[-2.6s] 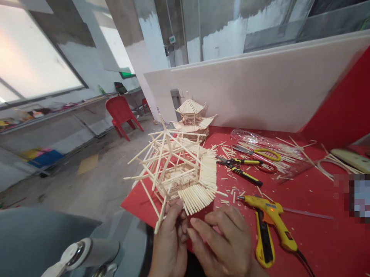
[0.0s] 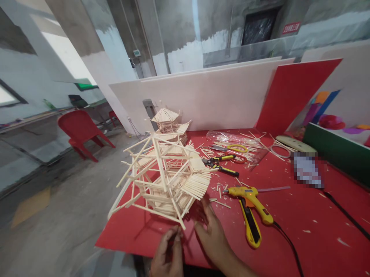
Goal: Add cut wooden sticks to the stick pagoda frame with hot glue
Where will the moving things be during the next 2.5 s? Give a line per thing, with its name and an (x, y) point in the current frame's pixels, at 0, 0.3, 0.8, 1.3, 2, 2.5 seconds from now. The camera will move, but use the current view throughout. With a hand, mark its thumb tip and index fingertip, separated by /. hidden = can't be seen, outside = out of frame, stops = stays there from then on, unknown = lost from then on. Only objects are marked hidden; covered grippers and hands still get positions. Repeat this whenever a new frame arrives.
left hand: (181, 235)/(175, 231) (187, 232)/(184, 230) (192, 231)/(188, 225) (197, 231)/(186, 218) (202, 217)/(187, 201) (200, 218)/(187, 202)

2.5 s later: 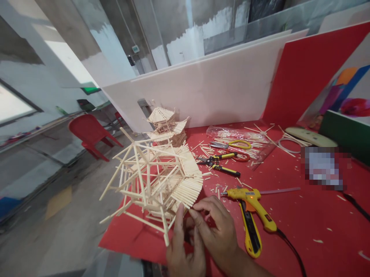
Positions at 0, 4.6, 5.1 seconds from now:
right hand: (196, 211)/(194, 213) (205, 225)/(196, 223) unknown

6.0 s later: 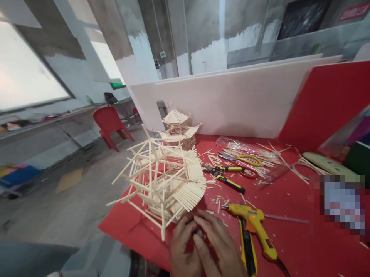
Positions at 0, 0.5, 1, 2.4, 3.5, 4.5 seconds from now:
bundle of wooden chopsticks: hidden hidden (203, 175) (268, 148) (268, 200) outside
left hand: (197, 236)/(197, 223) (188, 232)/(189, 224) (187, 237)/(190, 230) (260, 160)/(262, 156) (267, 157)/(269, 149) outside
right hand: (199, 240)/(195, 217) (203, 240)/(195, 235) (235, 214)/(230, 210) (265, 155)/(266, 151) unknown

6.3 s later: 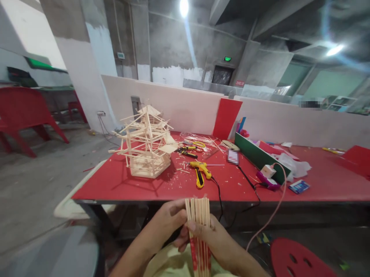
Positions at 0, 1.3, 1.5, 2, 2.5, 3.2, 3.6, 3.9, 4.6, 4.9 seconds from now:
bundle of wooden chopsticks: (199, 235) (198, 232) (196, 232) (195, 229) (194, 228) (196, 229) (190, 216) (202, 188) (225, 169) (217, 161)
left hand: (191, 212)/(201, 210) (212, 226)/(216, 229) (210, 228)/(215, 231) (210, 228)/(214, 230) (211, 226)/(215, 231) (201, 246)/(204, 237) (187, 182)/(194, 191) (199, 144)/(206, 155) (222, 141)/(216, 143) (214, 127)/(210, 136)

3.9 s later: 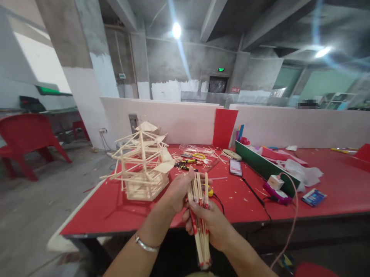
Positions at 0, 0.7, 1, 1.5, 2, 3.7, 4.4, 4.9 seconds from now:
bundle of wooden chopsticks: (199, 218) (225, 189) (215, 179) (225, 185) (205, 167) (204, 160) (215, 156) (198, 147)
clear and red plastic chopstick wrappers: hidden hidden hidden hidden hidden (222, 191) (223, 178) hidden
left hand: (194, 165)/(203, 175) (219, 158)/(213, 160) (210, 142)/(206, 151) (232, 171)/(222, 172) (198, 124)/(191, 133) (198, 130)/(199, 139) (227, 141)/(221, 146) (189, 122)/(192, 133)
right hand: (190, 202)/(183, 211) (216, 185)/(209, 195) (213, 191)/(205, 203) (219, 189)/(211, 200) (217, 198)/(208, 210) (217, 174)/(214, 187) (213, 168)/(211, 178) unknown

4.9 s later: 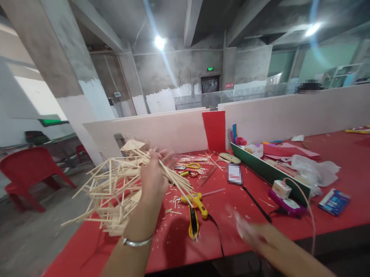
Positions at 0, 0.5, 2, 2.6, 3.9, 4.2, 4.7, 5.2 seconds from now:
bundle of wooden chopsticks: (169, 174) (167, 179) (179, 177) (180, 176) (180, 177) (180, 178) (198, 167) hidden
left hand: (155, 146)/(161, 157) (161, 155)/(164, 163) (180, 171)/(185, 178) (180, 175)/(186, 178) (181, 175)/(186, 177) (180, 174)/(183, 175) (178, 171)/(180, 178) (174, 174)/(184, 183)

